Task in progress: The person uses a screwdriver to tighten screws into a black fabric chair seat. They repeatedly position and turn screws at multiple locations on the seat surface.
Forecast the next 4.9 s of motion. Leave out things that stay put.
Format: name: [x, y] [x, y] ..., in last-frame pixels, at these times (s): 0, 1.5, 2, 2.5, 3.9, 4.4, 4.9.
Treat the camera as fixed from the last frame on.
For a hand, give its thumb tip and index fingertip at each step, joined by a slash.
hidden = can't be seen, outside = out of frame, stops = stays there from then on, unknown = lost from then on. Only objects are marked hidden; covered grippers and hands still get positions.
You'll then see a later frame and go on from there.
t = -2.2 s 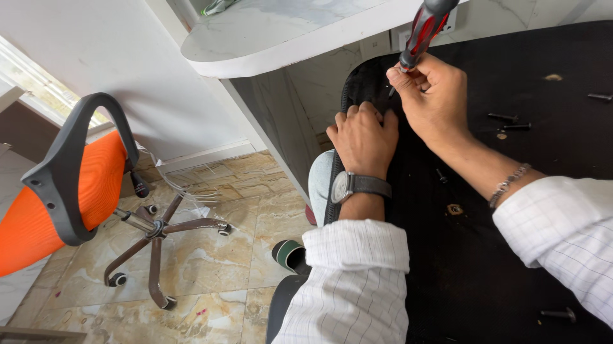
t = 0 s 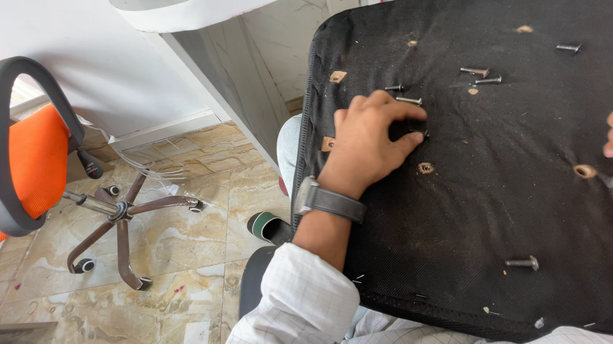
red and grey screwdriver: hidden [500, 75] [499, 76] [483, 77] [457, 71] [442, 75] [457, 71]
short black screw: [425, 135] [429, 164] [430, 165] [431, 164] [431, 160] hidden hidden
left hand: [414, 137]/[418, 117] [427, 176]/[422, 162] [425, 176]/[426, 161] [427, 178]/[426, 162] [437, 170]/[419, 159] [436, 173]/[421, 161] [433, 174]/[417, 158]
right hand: [577, 80]/[568, 96] [458, 113]/[451, 132] [455, 114]/[448, 134] [442, 127]/[445, 135] [435, 137]/[430, 133] stops

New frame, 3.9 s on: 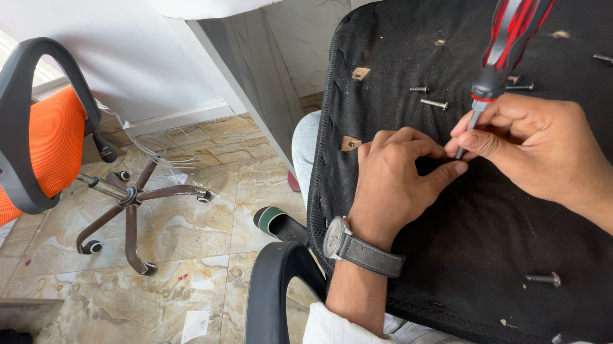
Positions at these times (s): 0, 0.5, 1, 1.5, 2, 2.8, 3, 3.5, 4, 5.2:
red and grey screwdriver: [495, 69] [478, 72] [496, 69] [499, 76] [500, 74] [498, 85] [500, 82] [507, 78] [482, 82] [490, 70]

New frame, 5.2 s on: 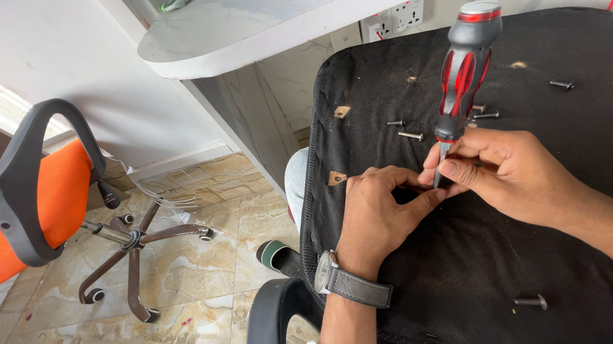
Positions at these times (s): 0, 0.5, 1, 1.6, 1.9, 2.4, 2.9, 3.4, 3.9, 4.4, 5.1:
red and grey screwdriver: [456, 105] [460, 111] [449, 110] [451, 110] [470, 110] [465, 111] [463, 111] [459, 114] [468, 105] [454, 115] [462, 110]

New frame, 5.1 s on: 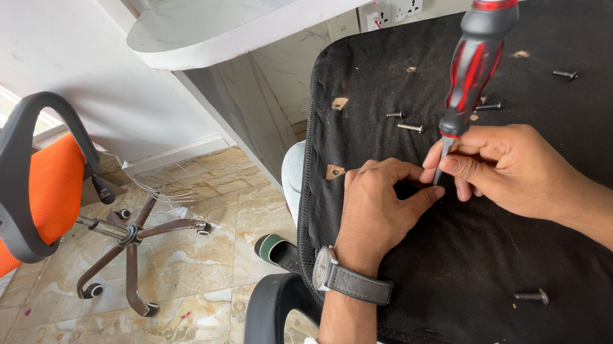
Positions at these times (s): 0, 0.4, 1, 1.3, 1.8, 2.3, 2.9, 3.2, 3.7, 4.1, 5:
red and grey screwdriver: [464, 99] [455, 99] [462, 104] [456, 98] [458, 97] [481, 102] [469, 92] [511, 113] [517, 108] [507, 94] [468, 105]
left hand: [445, 195]/[424, 182] [445, 194]/[423, 182] [444, 196]/[425, 184] [445, 195]/[425, 180] [444, 195]/[424, 177] [444, 199]/[426, 186] [445, 195]/[422, 192] [439, 182]/[424, 180] [437, 179]/[428, 173] [450, 189]/[439, 177] [453, 195]/[435, 177]
right hand: [442, 163]/[430, 164] [441, 163]/[428, 161] [443, 166]/[435, 166] [448, 163]/[436, 161] [440, 159]/[430, 163] [449, 154]/[434, 171] [445, 154]/[428, 169] [448, 165]/[432, 167] [457, 144]/[445, 163] [460, 140]/[458, 160] [450, 165]/[437, 164]

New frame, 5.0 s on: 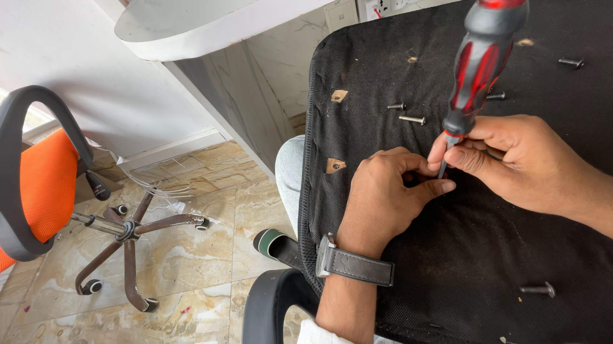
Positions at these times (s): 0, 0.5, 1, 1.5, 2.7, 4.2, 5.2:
red and grey screwdriver: [468, 97] [455, 94] [466, 100] [464, 99] [455, 91] [467, 100] [460, 90]
right hand: [450, 159]/[438, 158] [452, 146]/[429, 157] [442, 162]/[436, 159] [441, 161]/[433, 158] [447, 157]/[435, 154] [446, 163]/[438, 165] [438, 161]/[432, 158]

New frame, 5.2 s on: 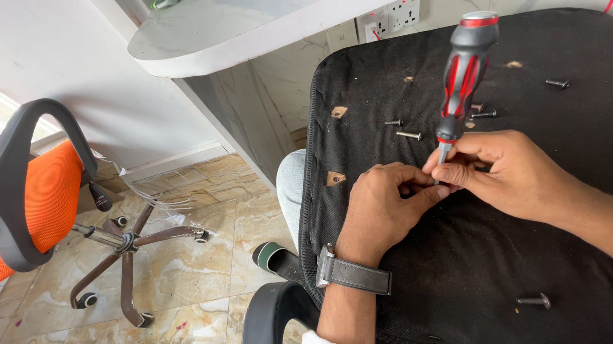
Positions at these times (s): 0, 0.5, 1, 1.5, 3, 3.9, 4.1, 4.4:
red and grey screwdriver: [457, 107] [444, 108] [463, 106] [460, 115] [452, 117] [496, 83] [531, 84] [526, 89]
left hand: [448, 194]/[433, 186] [448, 191]/[434, 182] [450, 192]/[432, 185] [451, 197]/[432, 185] [441, 204]/[417, 186] [416, 173]/[408, 143] [414, 148]/[413, 121] [403, 144]/[402, 141]
right hand: [436, 173]/[430, 170] [444, 168]/[430, 164] [444, 164]/[437, 165] [445, 173]/[439, 168] [442, 172]/[433, 169] [457, 139]/[454, 137] [468, 119]/[460, 128] [467, 120]/[460, 128]

